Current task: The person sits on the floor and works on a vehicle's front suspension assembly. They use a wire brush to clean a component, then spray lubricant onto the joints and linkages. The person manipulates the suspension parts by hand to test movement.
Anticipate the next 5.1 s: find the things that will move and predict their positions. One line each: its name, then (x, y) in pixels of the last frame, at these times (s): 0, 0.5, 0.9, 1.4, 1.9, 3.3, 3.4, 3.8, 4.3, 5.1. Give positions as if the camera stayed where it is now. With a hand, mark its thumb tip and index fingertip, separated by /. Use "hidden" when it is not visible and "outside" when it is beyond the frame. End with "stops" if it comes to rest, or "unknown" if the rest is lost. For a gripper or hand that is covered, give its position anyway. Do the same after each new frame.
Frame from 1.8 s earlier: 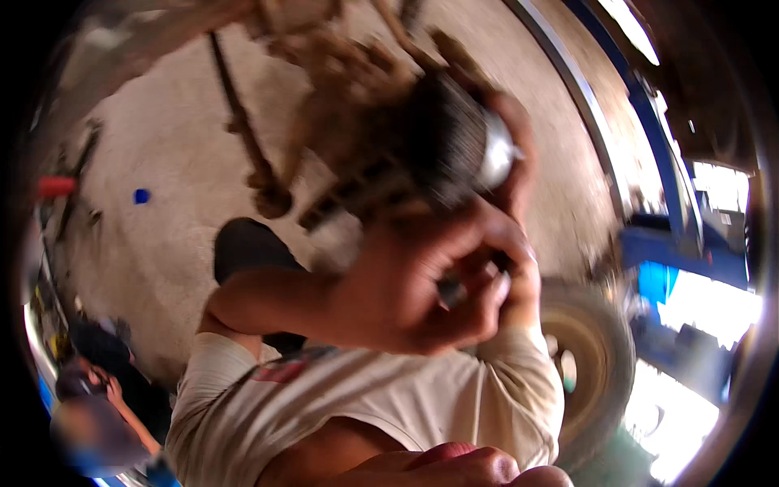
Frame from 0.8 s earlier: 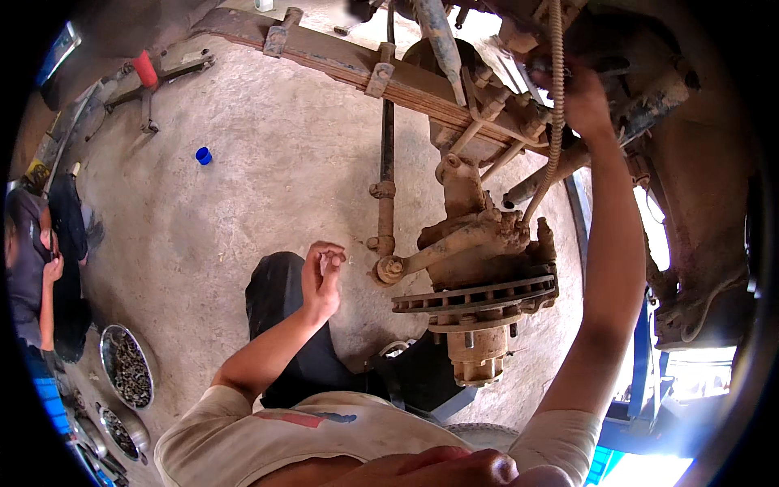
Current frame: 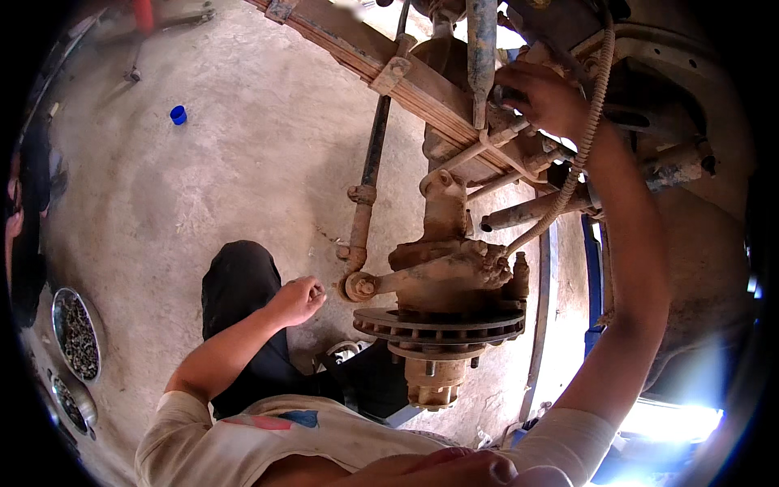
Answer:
black round part with silver metal end: (504, 94) (515, 101) (521, 81) (526, 79) hidden hidden hidden hidden hidden hidden
left hand: (324, 299)/(318, 293) (334, 309)/(326, 299) (334, 319)/(330, 306) (332, 322)/(327, 309) (330, 329)/(324, 315) (331, 326)/(326, 310) (324, 324)/(318, 310) (324, 330)/(319, 314) stops
right hand: (513, 101)/(498, 81) (517, 94)/(532, 100) (519, 68)/(532, 65) (530, 62)/(537, 64) (501, 80)/(508, 74) (554, 97)/(553, 87) (523, 91)/(521, 82) (529, 84)/(530, 75) (535, 96)/(539, 88) (540, 96)/(543, 91)

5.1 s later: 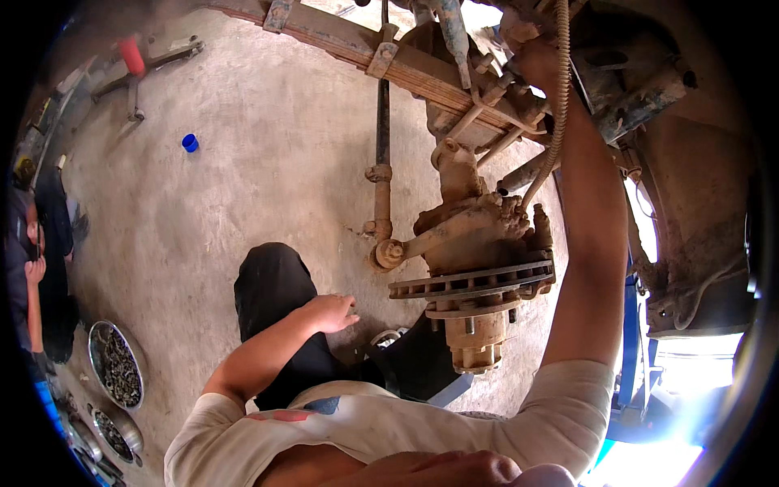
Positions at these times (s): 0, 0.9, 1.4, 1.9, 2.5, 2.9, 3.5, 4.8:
small dark cylindrical bushing: hidden hidden hidden hidden (435, 378) (424, 384) (531, 402) hidden
left hand: (357, 322)/(350, 307) (355, 318)/(349, 303) (353, 318)/(349, 302) (312, 186)/(332, 194) (347, 166)/(360, 182) (351, 157)/(363, 174) (357, 191)/(358, 201) (374, 195)/(361, 193)
right hand: (520, 59)/(522, 54) (522, 57)/(521, 52) (523, 63)/(524, 57) (626, 189)/(625, 203) (444, 376)/(442, 382) (420, 378)/(433, 385) (537, 416)/(538, 400) (470, 57)/(485, 57)

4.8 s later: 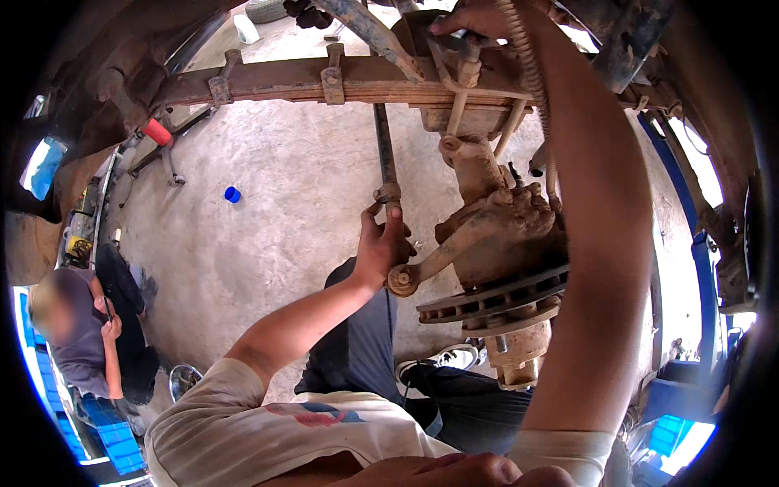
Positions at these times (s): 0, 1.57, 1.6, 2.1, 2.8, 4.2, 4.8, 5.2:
left hand: (395, 208)/(388, 205) (398, 208)/(388, 204) (398, 208)/(388, 204) (410, 203)/(397, 199) (411, 206)/(397, 200) stops
right hand: (441, 32)/(466, 25) (457, 26)/(476, 14) (448, 25)/(474, 23) (464, 23)/(513, 29) (473, 25)/(490, 6) (518, 38)/(500, 15) (524, 30)/(504, 11) (517, 32)/(497, 15)

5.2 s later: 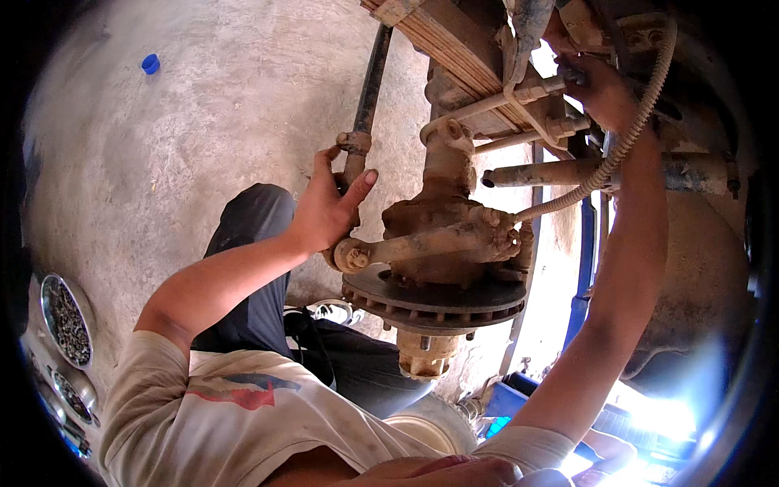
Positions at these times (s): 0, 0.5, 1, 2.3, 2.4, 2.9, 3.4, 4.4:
small dark cylindrical bushing: (572, 75) (567, 69) (563, 60) (563, 66) (572, 77) hidden hidden hidden
right hand: (563, 75)/(557, 48) (569, 78)/(563, 46) (562, 69)/(555, 40) (563, 74)/(555, 45) (568, 82)/(562, 55) (578, 90)/(584, 80) (571, 94)/(573, 84) (579, 97)/(579, 91)

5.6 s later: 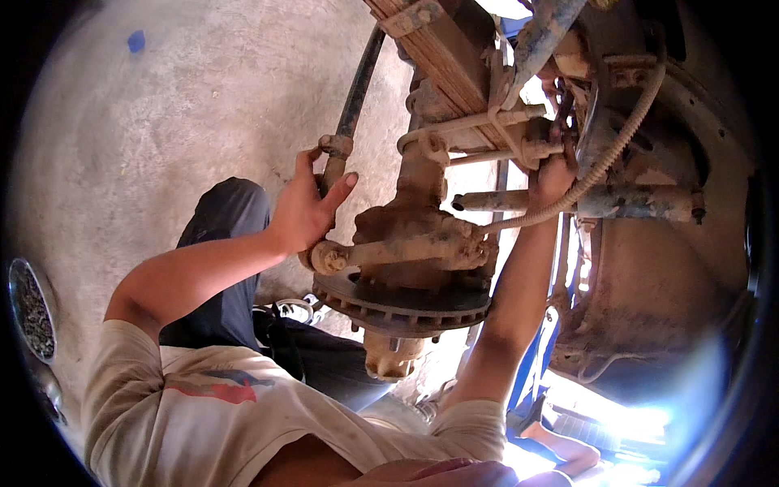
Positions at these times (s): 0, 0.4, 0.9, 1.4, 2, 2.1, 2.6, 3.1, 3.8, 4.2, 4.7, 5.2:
right hand: (557, 130)/(556, 121) (557, 123)/(557, 117) (557, 129)/(557, 122) (559, 115)/(558, 110) (552, 111)/(554, 108) (554, 117)/(556, 112) (559, 110)/(552, 110) (556, 122)/(555, 124) (558, 118)/(553, 117) (564, 108)/(557, 105) (552, 118)/(560, 118) (559, 113)/(557, 109)

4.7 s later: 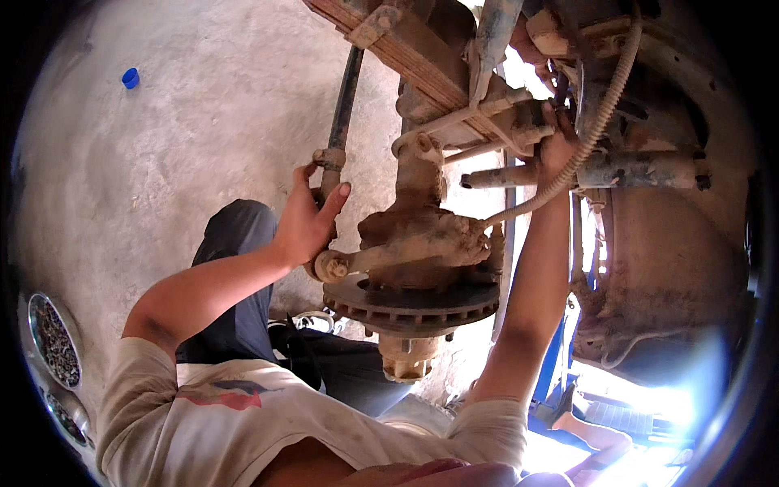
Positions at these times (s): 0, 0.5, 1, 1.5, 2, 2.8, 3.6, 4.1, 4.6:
right hand: (542, 103)/(551, 102) (549, 97)/(548, 92) (549, 109)/(549, 104) (547, 99)/(545, 94) (545, 92)/(540, 88) (556, 80)/(558, 80) (527, 76)/(530, 83) (528, 73)/(533, 85) (535, 72)/(532, 81)

